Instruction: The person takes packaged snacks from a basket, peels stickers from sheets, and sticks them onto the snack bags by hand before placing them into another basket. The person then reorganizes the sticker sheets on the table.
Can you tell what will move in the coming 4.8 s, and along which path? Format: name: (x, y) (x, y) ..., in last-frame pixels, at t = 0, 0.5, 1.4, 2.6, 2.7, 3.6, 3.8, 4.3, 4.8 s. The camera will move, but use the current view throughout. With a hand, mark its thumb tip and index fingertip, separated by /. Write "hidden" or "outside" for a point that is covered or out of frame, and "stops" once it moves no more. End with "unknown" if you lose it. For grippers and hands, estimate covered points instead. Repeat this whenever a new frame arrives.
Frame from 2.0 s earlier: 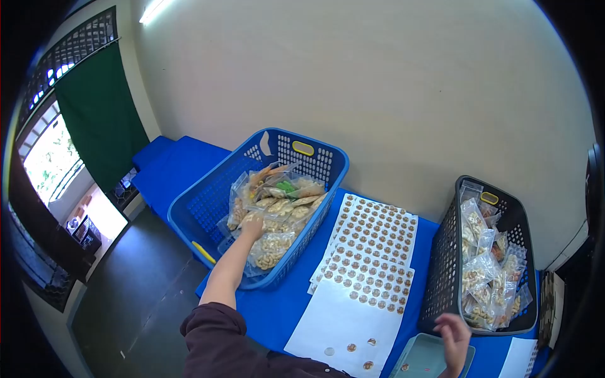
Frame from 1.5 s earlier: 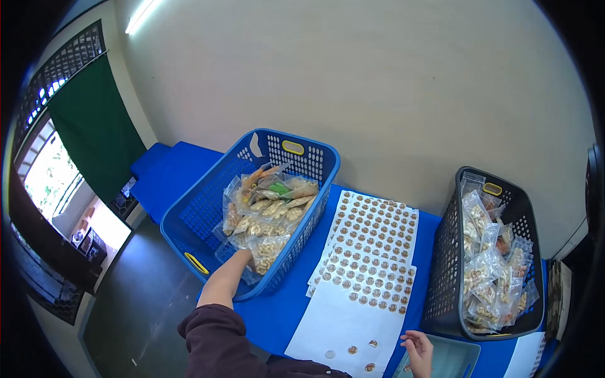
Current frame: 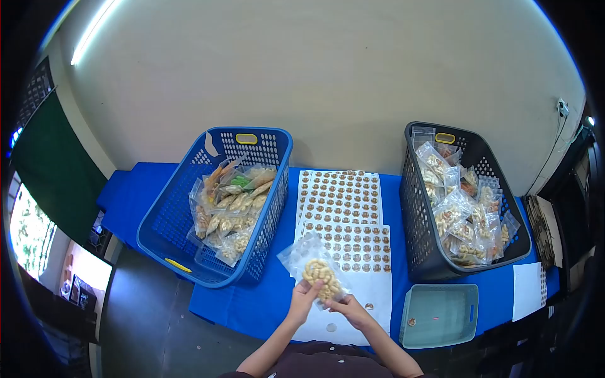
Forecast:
clear zip bag of cashews: (316, 272) (297, 274) (286, 272) (336, 287) (336, 288) (337, 296) stops
round brown sticker: (335, 266) (335, 266) (335, 267) (343, 293) (340, 294) stops
left hand: (320, 282)/(322, 276) (300, 281)/(303, 277) (288, 280)/(291, 274) (331, 293)/(335, 292) (330, 294)/(336, 294) (340, 310)/(339, 301) (339, 310)/(339, 302) (340, 306)/(340, 300) (334, 295)/(337, 297)
right hand: (326, 304)/(324, 299) (337, 274)/(341, 262) (337, 283)/(333, 270) (349, 292)/(356, 283) (348, 295)/(357, 284) (346, 300)/(360, 286) (350, 297)/(375, 274) (350, 292)/(346, 286) (342, 304)/(344, 289)

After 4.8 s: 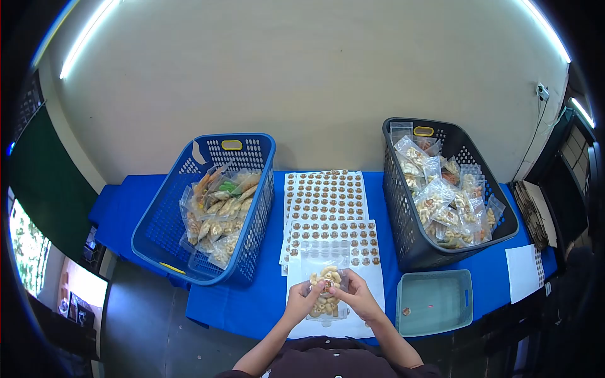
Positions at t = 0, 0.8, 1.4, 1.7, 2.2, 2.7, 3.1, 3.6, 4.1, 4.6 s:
clear zip bag of cashews: (325, 283) (324, 281) (330, 280) (327, 279) (327, 276) (325, 275) (327, 276) (336, 276) (335, 275) (333, 271)
round brown sticker: (327, 284) (326, 282) (331, 282) (328, 280) (328, 279) (325, 276) (329, 278) (337, 277) stops
left hand: (322, 283)/(326, 285) (327, 289)/(327, 283) (325, 284)/(327, 277) (323, 281)/(326, 276) (321, 277)/(323, 274) (321, 276)/(321, 271) (329, 282)/(322, 270) (337, 285)/(331, 274) (330, 274)/(329, 277) (327, 268)/(328, 273)
right hand: (330, 290)/(331, 276) (334, 276)/(332, 273) (339, 275)/(337, 274) (332, 278)/(334, 271) (327, 284)/(332, 272) (331, 280)/(333, 269) (335, 277)/(335, 270) (340, 274)/(343, 274) stops

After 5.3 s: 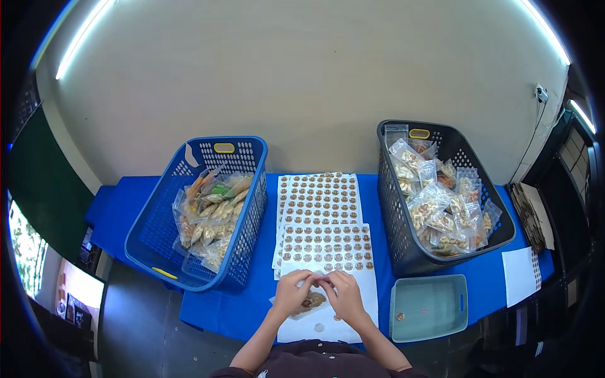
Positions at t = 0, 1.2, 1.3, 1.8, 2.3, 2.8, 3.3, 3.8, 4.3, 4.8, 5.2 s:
clear zip bag of cashews: (311, 297) (318, 277) (317, 277) (308, 283) (296, 276) (292, 283) (308, 268) (311, 269) (315, 265) (401, 217) (440, 232)
round brown sticker: hidden hidden hidden hidden hidden (298, 285) (310, 270) (313, 272) (318, 269) hidden hidden
left hand: (316, 277)/(316, 278) (318, 283)/(316, 272) (312, 279)/(311, 277) (300, 272)/(298, 277) (262, 257)/(276, 265) (257, 259)/(279, 254) (298, 273)/(310, 266) (315, 284)/(320, 279) (320, 289)/(320, 279) (293, 274)/(293, 261) (212, 210)/(216, 203)
right hand: (319, 286)/(323, 283) (318, 285)/(322, 278) (320, 280)/(327, 272) (310, 293)/(317, 292) (319, 299)/(320, 299) (326, 292)/(318, 291) (333, 290)/(326, 288) (334, 291)/(327, 295) (337, 292)/(332, 298) (403, 252)/(394, 250) (385, 264)/(378, 273)

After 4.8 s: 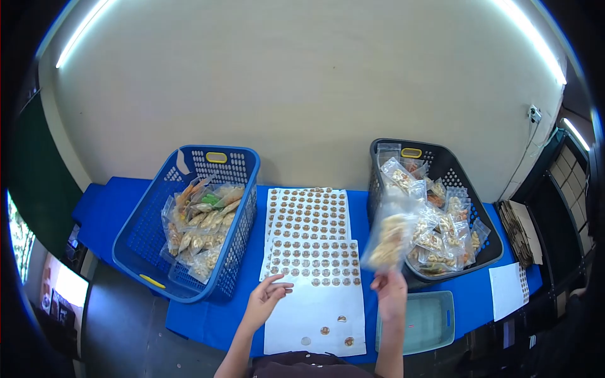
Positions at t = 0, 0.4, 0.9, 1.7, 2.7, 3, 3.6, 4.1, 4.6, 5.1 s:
clear zip bag of cashews: (390, 236) (429, 251) stops
clear zip bag of cashews: (205, 265) (205, 265) (222, 256) (201, 251) (307, 300) (280, 293) (261, 288) stops
left hand: (283, 290)/(284, 277) (205, 224)/(209, 216) (207, 259)/(202, 256) (200, 224)/(199, 223) (263, 287)/(273, 283) (291, 303)/(286, 292) (268, 294)/(269, 290) (259, 289)/(266, 285) (252, 295)/(262, 292) (259, 294)/(266, 290)
right hand: (393, 271)/(384, 269) (374, 281)/(367, 290) (382, 292)/(377, 301) (366, 296)/(362, 305) (335, 313)/(331, 313) (305, 318)/(301, 318) (310, 292)/(319, 279) (311, 291)/(318, 280) (313, 283)/(320, 279) (316, 282)/(318, 282)

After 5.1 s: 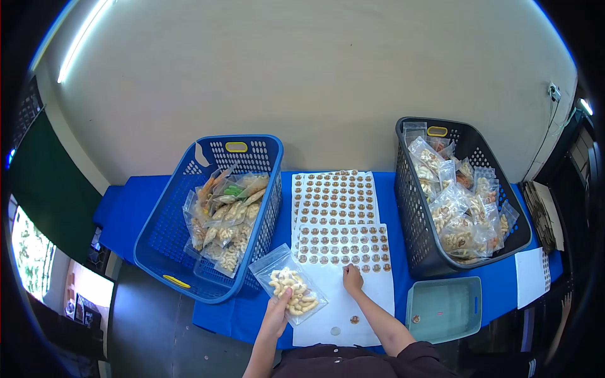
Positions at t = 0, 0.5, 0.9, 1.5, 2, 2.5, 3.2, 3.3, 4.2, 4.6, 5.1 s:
clear zip bag of cashews: (289, 285) (289, 287) (310, 287) (344, 292) (351, 298) (346, 297) (356, 298) (355, 301) (350, 300) (348, 295) (347, 293)
round brown sticker: (346, 268) (349, 281) (368, 282) (360, 309) (355, 309) (352, 306) (359, 308) (359, 312) (354, 310) (350, 302) (348, 300)
left hand: (289, 289)/(296, 284) (289, 291)/(292, 282) (312, 293)/(312, 284) (339, 298)/(336, 286) (347, 306)/(346, 295) (344, 304)/(342, 293) (350, 309)/(349, 294) (351, 309)/(350, 295) (343, 305)/(343, 295) (342, 304)/(341, 296) (338, 297)/(340, 290)
right hand: (346, 270)/(348, 270) (357, 276)/(355, 278) (369, 285)/(368, 280) (368, 305)/(369, 300) (361, 306)/(371, 300) (361, 303)/(376, 293) (366, 302)/(368, 290) (363, 303)/(363, 294) (358, 298)/(361, 290) (353, 298)/(364, 281) (347, 307)/(370, 279)

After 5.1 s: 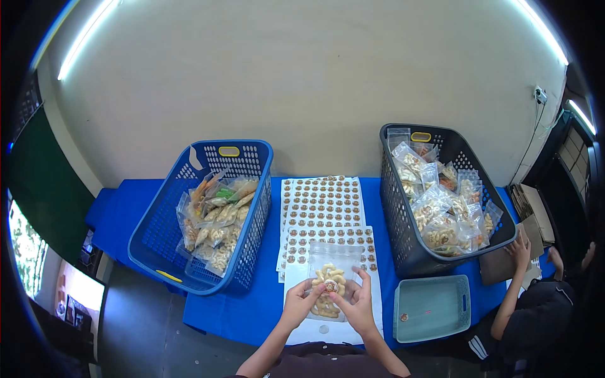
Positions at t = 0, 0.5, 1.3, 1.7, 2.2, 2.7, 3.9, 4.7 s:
clear zip bag of cashews: (331, 283) (335, 283) (339, 281) (333, 281) (331, 280) (319, 283) (324, 275) (300, 285)
round brown sticker: (331, 286) (337, 286) (340, 286) (332, 285) (330, 283) (315, 289) hidden hidden
left hand: (323, 286)/(325, 281) (333, 293)/(331, 282) (331, 288)/(333, 284) (323, 281)/(329, 281) (327, 277)/(325, 281) (300, 263)/(306, 264) (328, 285)/(321, 267) (297, 266)/(299, 269)
right hand: (331, 295)/(352, 269) (339, 285)/(360, 264) (344, 277)/(361, 264) (337, 286)/(357, 264) (331, 290)/(353, 264) (327, 295)/(353, 266) (340, 282)/(339, 287) (317, 294)/(327, 297)

